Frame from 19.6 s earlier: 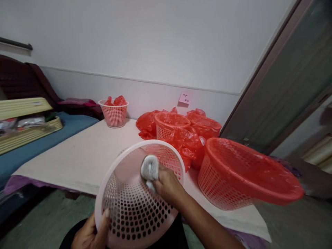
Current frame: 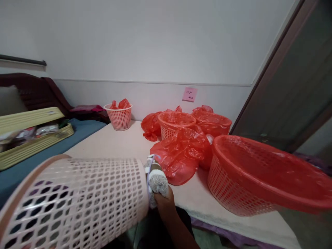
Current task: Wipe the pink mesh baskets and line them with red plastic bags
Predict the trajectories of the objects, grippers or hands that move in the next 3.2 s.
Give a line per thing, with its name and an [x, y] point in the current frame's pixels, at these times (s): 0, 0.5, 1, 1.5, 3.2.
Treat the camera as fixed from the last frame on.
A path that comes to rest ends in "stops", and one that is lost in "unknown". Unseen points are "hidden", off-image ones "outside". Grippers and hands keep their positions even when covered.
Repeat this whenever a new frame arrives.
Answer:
pale pink mesh basket: hidden hidden [83, 170] [109, 146] [116, 143]
white and brown striped cloth: hidden [148, 190] [144, 191] [143, 175] [143, 173]

